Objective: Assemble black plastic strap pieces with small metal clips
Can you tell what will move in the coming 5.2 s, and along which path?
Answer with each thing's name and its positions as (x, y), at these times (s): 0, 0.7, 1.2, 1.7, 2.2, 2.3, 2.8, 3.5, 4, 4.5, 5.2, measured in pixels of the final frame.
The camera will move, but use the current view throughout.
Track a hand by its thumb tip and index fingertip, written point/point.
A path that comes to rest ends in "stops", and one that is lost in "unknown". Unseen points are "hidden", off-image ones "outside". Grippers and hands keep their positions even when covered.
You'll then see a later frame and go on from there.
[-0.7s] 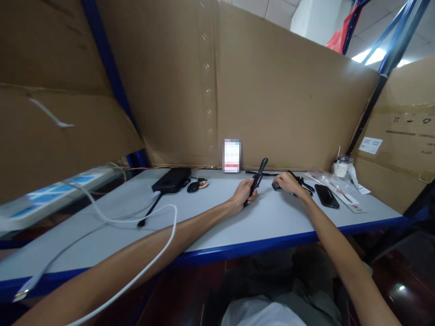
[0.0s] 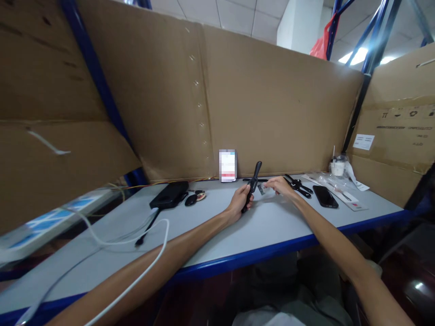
right hand: (263, 183)/(266, 188) (260, 183)/(265, 186) (262, 185)/(267, 186) (258, 192)/(265, 191) (260, 190)/(263, 190) (261, 190)/(262, 190) (261, 188)/(265, 191) (261, 189)/(265, 191) (262, 189)/(265, 191) (268, 178)/(268, 184) (276, 188)/(275, 185)

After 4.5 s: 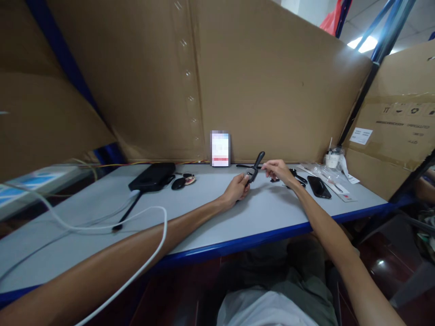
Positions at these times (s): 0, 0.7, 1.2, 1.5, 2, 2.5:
right hand: (264, 166)/(264, 172) (270, 177)/(270, 173) (270, 174)/(270, 177) (273, 173)/(272, 174) (278, 180)/(271, 177) (276, 165)/(273, 167)

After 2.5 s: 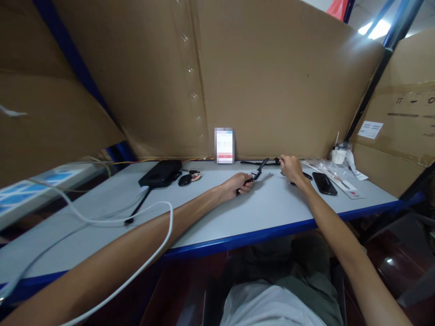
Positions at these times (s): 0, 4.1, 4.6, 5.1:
black strap with watch-style body: (255, 177) (252, 168) (254, 169) (256, 171)
left hand: (253, 177)/(252, 180) (250, 168)/(249, 175) unknown
right hand: (280, 162)/(277, 163) (274, 162)/(272, 164) (272, 175)/(270, 174) (274, 172)/(270, 173)

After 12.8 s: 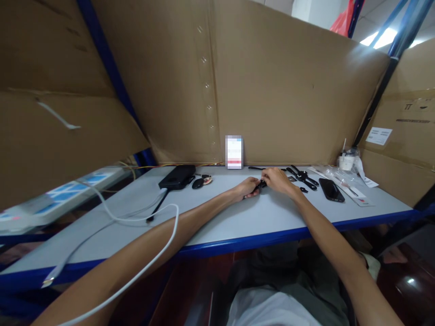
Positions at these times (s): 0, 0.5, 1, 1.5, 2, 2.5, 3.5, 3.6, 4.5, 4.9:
left hand: (260, 182)/(260, 187) (259, 185)/(260, 188) (261, 186)/(265, 187) (267, 189)/(264, 189) stops

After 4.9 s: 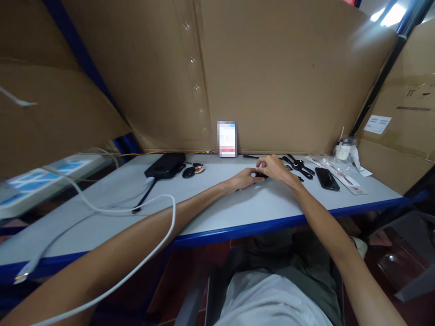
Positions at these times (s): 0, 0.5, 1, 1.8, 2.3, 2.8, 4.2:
left hand: (266, 179)/(263, 177) (266, 180)/(264, 180) (266, 180)/(265, 179) (259, 173)/(254, 179) (257, 174)/(257, 181) (258, 174)/(255, 181) (258, 175)/(257, 176)

